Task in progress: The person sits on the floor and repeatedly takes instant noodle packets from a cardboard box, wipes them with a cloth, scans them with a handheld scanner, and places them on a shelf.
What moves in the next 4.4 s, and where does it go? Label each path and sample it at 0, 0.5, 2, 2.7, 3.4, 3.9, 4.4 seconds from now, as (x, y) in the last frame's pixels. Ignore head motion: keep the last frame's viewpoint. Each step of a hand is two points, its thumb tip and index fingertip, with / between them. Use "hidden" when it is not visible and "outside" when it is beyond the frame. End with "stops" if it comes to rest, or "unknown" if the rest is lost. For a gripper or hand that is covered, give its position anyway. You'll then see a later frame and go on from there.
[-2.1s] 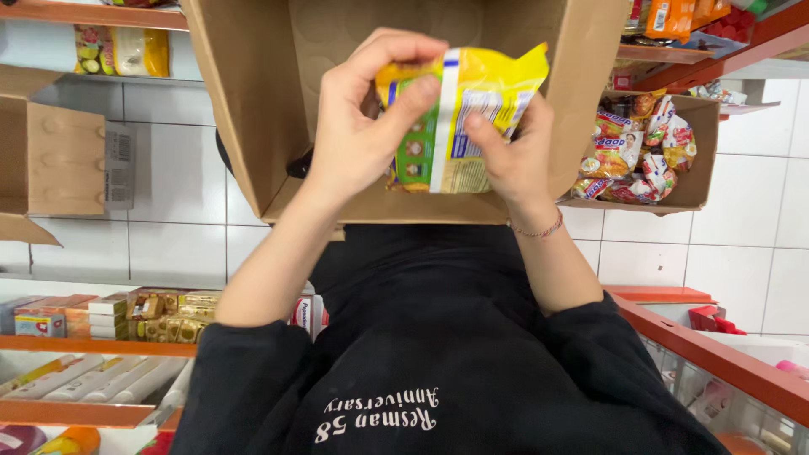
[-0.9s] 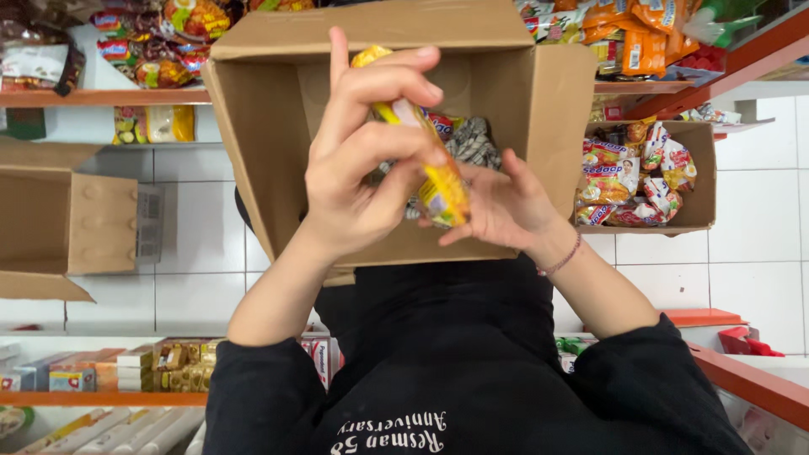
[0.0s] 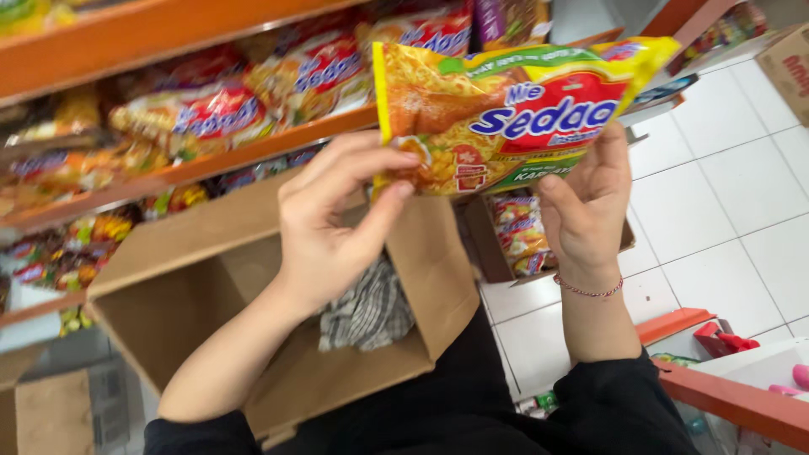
yellow Mie Sedaap noodle packet: (512, 116) outside outside outside hidden hidden hidden
black and white checkered cloth: (364, 307) (364, 307) (364, 307) (364, 307) (364, 307) (379, 290) (294, 259)
left hand: (403, 188)/(403, 159) outside outside (554, 89)/outside (344, 293)/(338, 255) (389, 315)/(384, 255) (281, 269)/(280, 241)
right hand: (542, 176)/(584, 118) outside outside outside (362, 234)/(362, 201) (357, 258)/(348, 246) (361, 245)/(355, 236)

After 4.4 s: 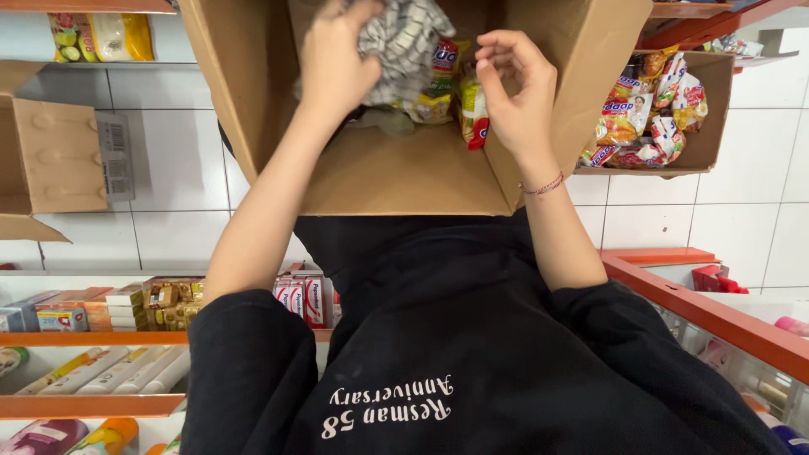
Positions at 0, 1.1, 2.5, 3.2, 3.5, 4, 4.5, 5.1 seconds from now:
yellow Mie Sedaap noodle packet: (434, 78) (461, 88) (477, 98) (471, 109) (490, 134) (553, 88) (505, 100) (485, 121)
black and white checkered cloth: (398, 44) (336, 63) stops
olive green cloth: (386, 120) (386, 120) (484, 153) (486, 111) (462, 71) (438, 150) (424, 137) (392, 94)
left hand: (363, 57)/(373, 17) (408, 4)/(417, 22) (505, 204)/(545, 161) (510, 167)/(532, 117) (482, 123)/(491, 69) (417, 186)/(443, 166) (465, 180)/(424, 123) (404, 138)/(380, 105)
right hand: (482, 60)/(481, 44) (463, 90)/(466, 66) (540, 134)/(492, 109) (538, 138)/(500, 106) (540, 119)/(491, 111) (658, 86)/(617, 34) (550, 104)/(537, 64) (525, 103)/(486, 79)

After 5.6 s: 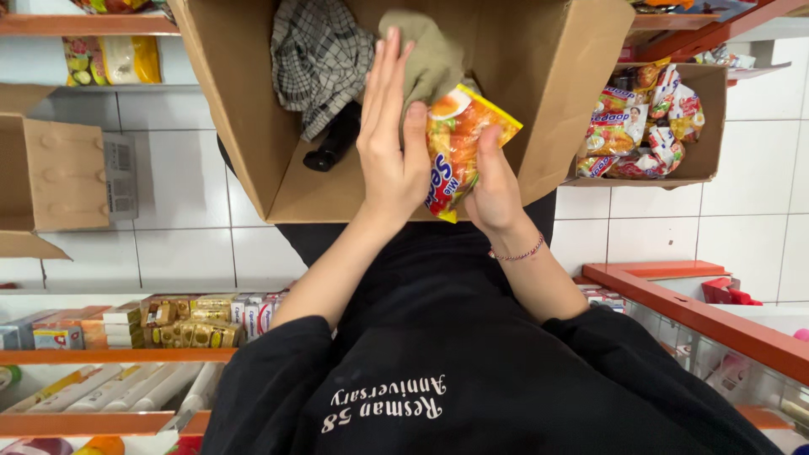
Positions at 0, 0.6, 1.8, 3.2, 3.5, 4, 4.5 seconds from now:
yellow Mie Sedaap noodle packet: (463, 149) (531, 83) (449, 155) (482, 52) (461, 107) (457, 139) (472, 133)
black and white checkered cloth: (320, 61) (320, 61) (389, 98) (435, 165) (402, 138) (378, 79) (294, 78)
olive green cloth: (426, 61) (431, 139) hidden hidden hidden hidden (379, 110)
left hand: (421, 110)/(414, 57) (410, 175)/(430, 153) (414, 123)/(393, 74) (478, 216)/(489, 175) (432, 162)/(442, 101) (414, 113)/(438, 52) (354, 77)/(354, 62)
right hand: (496, 130)/(449, 105) (611, 78)/(568, 37) (471, 127)/(434, 112) (569, 93)/(475, 80) (503, 120)/(455, 96) (485, 131)/(446, 113) (522, 148)/(481, 129)

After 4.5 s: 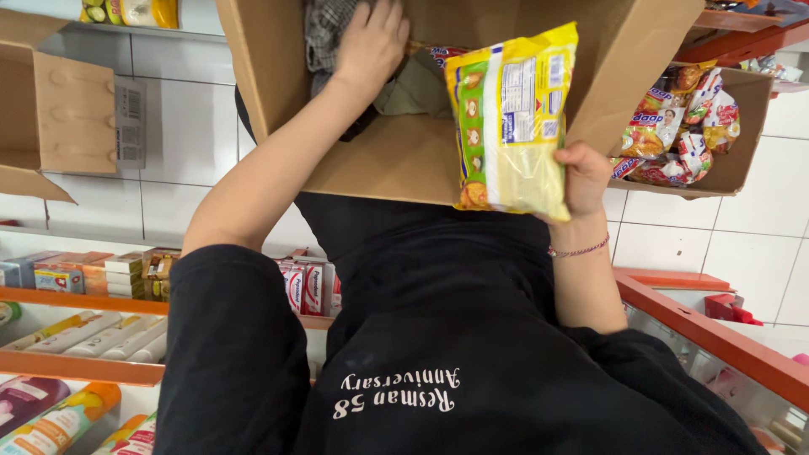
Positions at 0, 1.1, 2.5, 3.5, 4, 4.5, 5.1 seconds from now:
yellow Mie Sedaap noodle packet: (512, 124) (527, 102) (502, 96) outside hidden hidden hidden
black and white checkered cloth: (331, 35) (377, 44) stops
black handheld barcode scanner: (358, 123) (344, 67) (382, 109) (409, 71) stops
left hand: (393, 44)/(395, 26) (385, 136)/(316, 51) (399, 97)/(392, 72) outside unknown
right hand: (564, 148)/(523, 120) (560, 145)/(564, 94) (516, 153)/(534, 137) outside unknown

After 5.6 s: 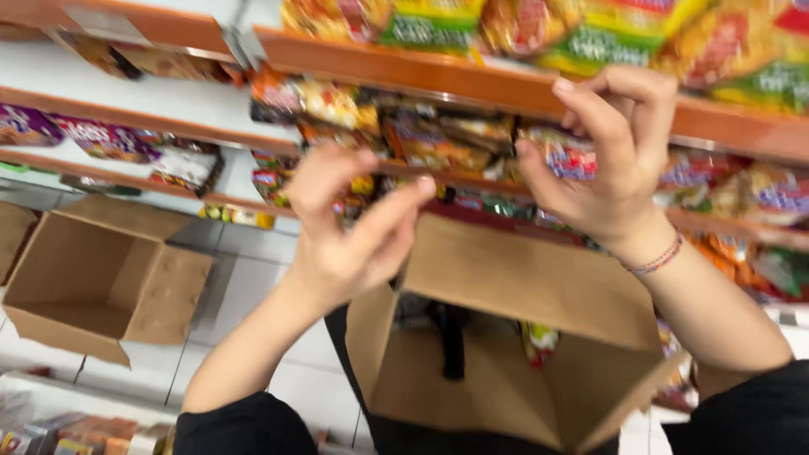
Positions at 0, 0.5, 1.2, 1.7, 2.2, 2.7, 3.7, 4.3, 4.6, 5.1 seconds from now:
red and yellow Mie Sedaap noodle packet: (540, 343) (540, 343) (519, 324) (517, 362) (505, 378) (539, 371) (534, 320) (536, 324) (534, 345) (570, 413)
black handheld barcode scanner: (450, 336) (450, 336) (450, 336) (450, 336) (450, 336) (426, 307) (528, 436) (439, 323) (453, 320) (453, 320)
left hand: (402, 210)/(422, 189) (474, 369)/(479, 350) (522, 317)/(525, 308) (491, 364)/(492, 367) (466, 369)/(468, 359) (443, 322)/(430, 285) outside/(504, 403) (445, 358)/(427, 300) (478, 367)/(470, 333) (541, 450)/(546, 366)
right hand: (533, 131)/(565, 90) (602, 323)/(614, 310) (611, 371)/(615, 361) (556, 371)/(559, 344) (554, 385)/(536, 348) (569, 401)/(572, 364) (567, 347)/(564, 318) (556, 347)/(572, 320) (536, 369)/(566, 338) (600, 448)/(683, 413)

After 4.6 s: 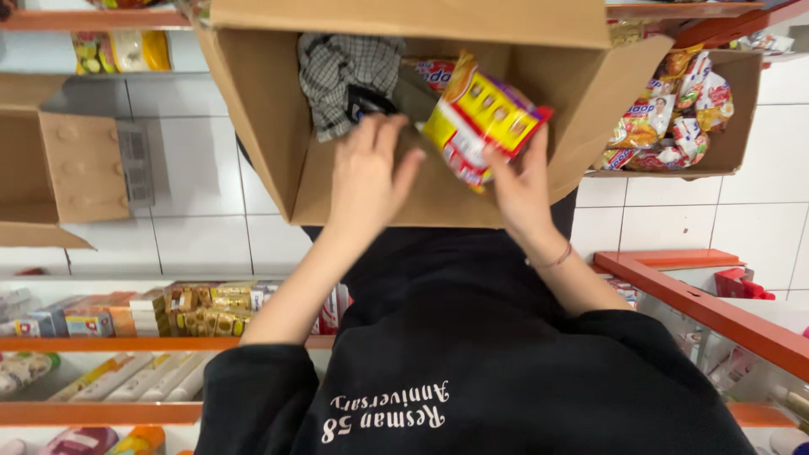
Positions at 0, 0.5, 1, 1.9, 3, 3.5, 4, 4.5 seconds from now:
red and yellow Mie Sedaap noodle packet: (484, 121) (507, 154) outside outside outside hidden hidden hidden
yellow Mie Sedaap noodle packet: (434, 73) (434, 73) (434, 73) (434, 73) (434, 73) (434, 73) (434, 73) (444, 98)
olive green cloth: (412, 95) (412, 95) (412, 95) (412, 95) (412, 95) (412, 95) (412, 95) (433, 120)
left hand: (417, 159)/(398, 118) (465, 201)/(463, 96) outside outside outside (461, 49)/(461, 18) (415, 89)/(431, 59) (409, 101)/(434, 61)
right hand: (487, 146)/(520, 99) (544, 188)/(654, 115) outside outside outside outside (511, 104)/(516, 85) (515, 131)/(518, 115)

